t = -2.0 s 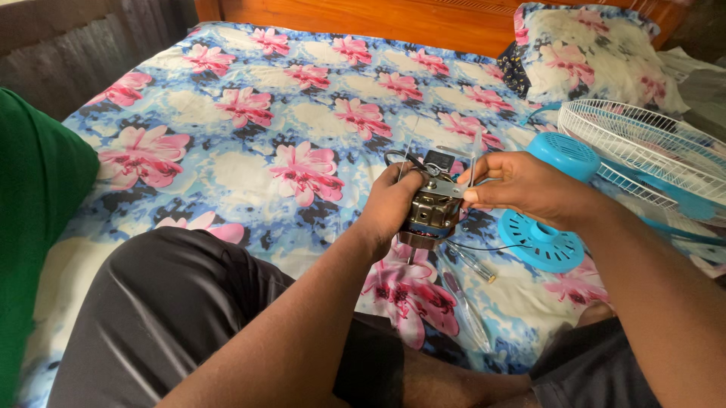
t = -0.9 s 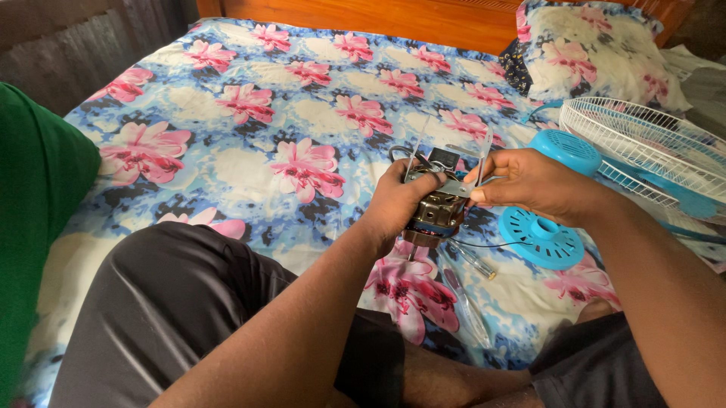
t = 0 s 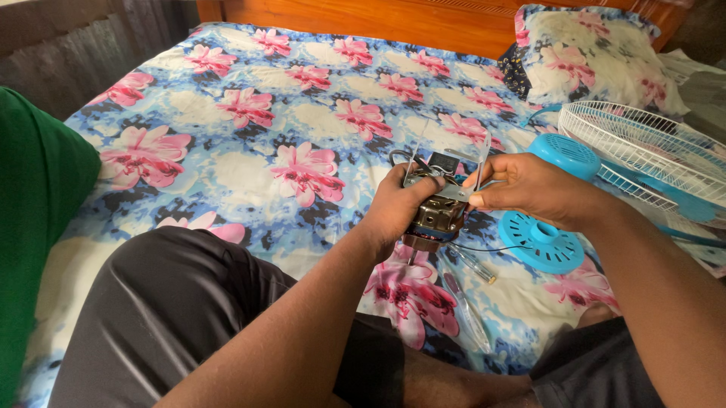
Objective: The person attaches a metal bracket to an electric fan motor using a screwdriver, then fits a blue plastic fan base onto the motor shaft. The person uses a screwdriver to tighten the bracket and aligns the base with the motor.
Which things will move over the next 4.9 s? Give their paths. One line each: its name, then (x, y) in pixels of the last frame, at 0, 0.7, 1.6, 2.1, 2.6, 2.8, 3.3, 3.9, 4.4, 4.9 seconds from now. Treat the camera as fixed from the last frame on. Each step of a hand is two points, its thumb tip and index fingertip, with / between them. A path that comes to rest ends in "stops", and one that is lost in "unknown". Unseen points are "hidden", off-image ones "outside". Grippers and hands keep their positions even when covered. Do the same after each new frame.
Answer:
metal electric fan motor: (437, 213) (435, 212) (434, 212) (433, 208) (436, 204) (435, 206) (453, 207) stops
gray U-shaped metal bracket: (451, 187) (450, 186) (447, 184) (442, 180) (441, 176) (439, 176) (446, 165) stops
left hand: (439, 180)/(431, 175) (442, 176)/(437, 170) (437, 176)/(431, 155) (423, 171)/(425, 153) (420, 171)/(419, 159) (422, 172)/(423, 168) (442, 177)/(419, 156) (449, 179)/(424, 155) stops
right hand: (476, 201)/(467, 192) (475, 201)/(466, 190) (468, 234)/(467, 226) (481, 182)/(476, 185) (470, 179)/(473, 171) (458, 178)/(459, 167) (472, 181)/(474, 175) (476, 189)/(477, 181) stops

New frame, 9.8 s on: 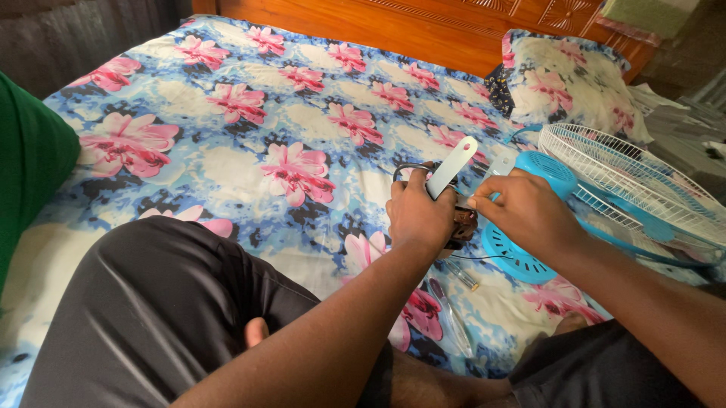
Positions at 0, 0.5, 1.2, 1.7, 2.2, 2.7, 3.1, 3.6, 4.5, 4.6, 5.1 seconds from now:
metal electric fan motor: (457, 221) (457, 220) (445, 214) (429, 214) stops
gray U-shaped metal bracket: (455, 175) (454, 175) (445, 185) (423, 185) (407, 176) (407, 179) (409, 179) stops
small silver screw: (470, 201) (470, 201) hidden hidden hidden (457, 206) (454, 207) (455, 206) (456, 204) hidden hidden
left hand: (450, 193)/(428, 171) (450, 192)/(428, 170) (432, 182)/(410, 179) (399, 171)/(404, 177) (384, 173)/(393, 176) (389, 175)/(395, 176) (390, 174)/(396, 178) (390, 175)/(398, 180) (389, 175)/(396, 178) stops
right hand: (473, 204)/(480, 201) (476, 203)/(476, 196) (489, 185)/(477, 189) (485, 175)/(473, 174) (471, 197)/(461, 198) (469, 204)/(457, 199) (464, 208)/(455, 200) (457, 213)/(461, 212) (458, 212)/(452, 203) (456, 209)/(455, 206) (467, 190)/(460, 192)

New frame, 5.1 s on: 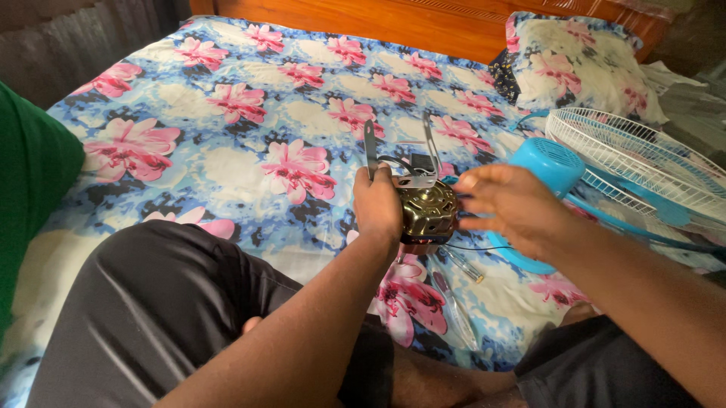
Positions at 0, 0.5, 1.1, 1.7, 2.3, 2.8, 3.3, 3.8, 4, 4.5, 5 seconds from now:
metal electric fan motor: (427, 211) (431, 206) (430, 206) (419, 204) (435, 210) (443, 207) stops
gray U-shaped metal bracket: (410, 173) (432, 175) (436, 177) (424, 171) (437, 169) (444, 164) stops
small silver screw: hidden hidden hidden (467, 162) (447, 178) (451, 187) (454, 188) hidden hidden hidden hidden
left hand: (383, 166)/(388, 175) (416, 175)/(391, 164) (425, 176)/(406, 163) (421, 175)/(400, 163) (442, 184)/(411, 167) (451, 188)/(414, 165) (453, 188)/(414, 166) stops
right hand: (465, 182)/(458, 184) (466, 181)/(459, 183) (460, 181)/(462, 182) (474, 164)/(468, 155) (464, 183)/(458, 170) (461, 194)/(460, 184) (464, 192)/(465, 184) stops

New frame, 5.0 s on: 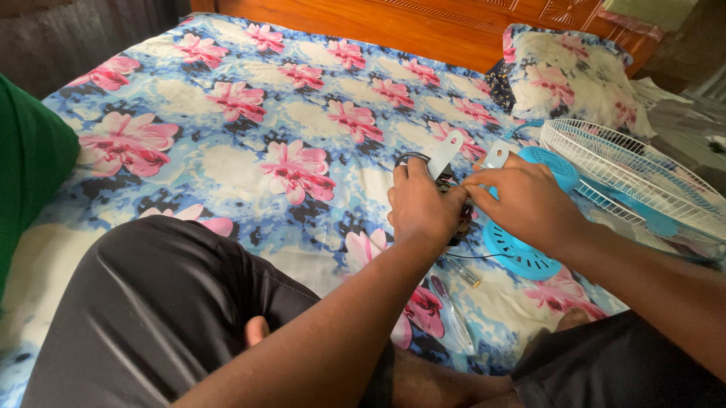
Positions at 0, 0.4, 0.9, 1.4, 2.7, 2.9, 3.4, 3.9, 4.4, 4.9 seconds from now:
metal electric fan motor: (454, 211) (453, 211) (452, 213) (449, 215) (429, 208) (434, 212) (430, 210) (425, 205) (432, 209) (432, 209)
gray U-shaped metal bracket: (456, 167) (454, 168) (453, 170) (456, 182) (432, 182) (439, 186) (434, 184) (428, 180) stops
left hand: (465, 195)/(425, 170) (460, 194)/(424, 171) (462, 193)/(424, 171) (455, 190)/(419, 172) (407, 168)/(421, 167) (409, 185)/(429, 170) (407, 181)/(425, 168) (404, 181)/(417, 167) (411, 180)/(426, 171) (413, 181)/(427, 170)
right hand: (475, 197)/(472, 185) (470, 193)/(472, 185) (473, 197)/(471, 182) (481, 180)/(477, 171) (454, 224)/(456, 218) (456, 222)/(455, 220) (452, 221)/(455, 220) (507, 103)/(505, 100) (432, 167)/(428, 158) (428, 177)/(420, 163)

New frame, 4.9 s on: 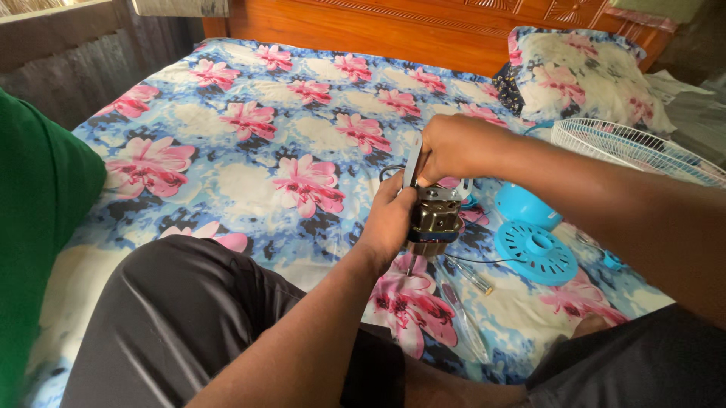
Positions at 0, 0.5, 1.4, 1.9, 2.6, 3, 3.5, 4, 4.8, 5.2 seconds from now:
metal electric fan motor: (434, 218) (435, 216) (433, 216) (434, 218) (434, 213) (428, 215) (433, 226) (439, 229) (445, 237) (447, 238)
gray U-shaped metal bracket: (431, 188) (416, 168) (415, 170) (419, 169) (437, 186) (433, 189) (444, 197) (448, 184) (460, 192) (464, 192)
small silver screw: hidden hidden hidden hidden (432, 167) (522, 108) hidden hidden hidden hidden
left hand: (413, 191)/(427, 179) (414, 193)/(426, 179) (415, 193)/(430, 183) (417, 197)/(431, 178) (415, 192)/(432, 178) (404, 178)/(425, 180) (416, 184)/(426, 182) (431, 189)/(437, 195) (445, 197)/(448, 207) (443, 198)/(449, 204)
right hand: (427, 186)/(419, 173) (424, 190)/(418, 179) (424, 190)/(419, 181) (428, 196)/(422, 184) (441, 166)/(438, 157) (535, 106)/(524, 100) (445, 189)/(450, 190) (457, 189)/(461, 199) (498, 165)/(484, 162) (482, 173)/(479, 167)

